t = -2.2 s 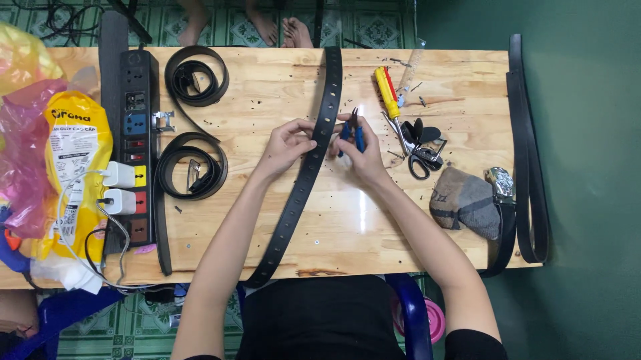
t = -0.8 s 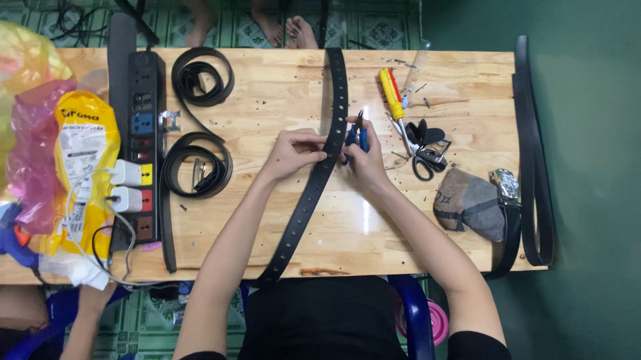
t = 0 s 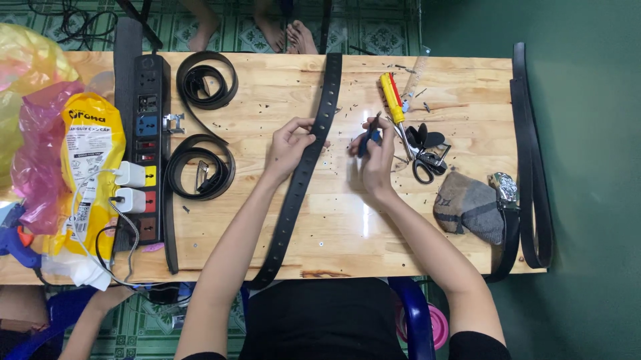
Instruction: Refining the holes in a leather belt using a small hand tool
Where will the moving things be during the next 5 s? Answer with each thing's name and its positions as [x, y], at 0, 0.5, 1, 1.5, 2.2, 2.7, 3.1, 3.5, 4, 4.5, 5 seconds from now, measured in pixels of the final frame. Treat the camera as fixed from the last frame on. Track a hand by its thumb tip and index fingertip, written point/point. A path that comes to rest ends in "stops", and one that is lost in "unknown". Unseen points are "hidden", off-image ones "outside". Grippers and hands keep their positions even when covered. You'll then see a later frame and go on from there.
blue-handled cutting pliers: [370, 135] [340, 148] stops
left hand: [321, 141]/[323, 120] [311, 131]/[317, 117] [320, 133]/[326, 118] [319, 133]/[325, 118] [318, 130]/[321, 127] [317, 133]/[317, 133] [317, 133]/[317, 132] [318, 133]/[317, 131] [317, 134]/[318, 132] [315, 134]/[317, 135] [317, 130]/[319, 130]
right hand: [371, 138]/[368, 121] [332, 151]/[334, 131] [334, 146]/[337, 131] [334, 146]/[336, 133] [332, 150]/[333, 135] [331, 151]/[329, 138] [331, 149]/[328, 137] [333, 150]/[328, 137] [334, 149]/[328, 137] [337, 144]/[330, 134] [333, 148]/[332, 135]

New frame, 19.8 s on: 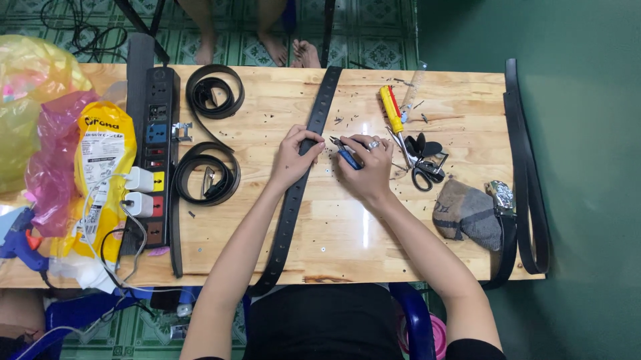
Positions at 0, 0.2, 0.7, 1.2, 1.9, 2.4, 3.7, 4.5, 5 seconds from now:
left hand: [321, 144]/[321, 140] [319, 142]/[321, 140] [319, 143]/[322, 140] [318, 144]/[320, 141] [318, 143]/[322, 139] [317, 144]/[319, 139] [316, 152]/[304, 116] [324, 153]/[319, 129] [325, 155]/[321, 131]

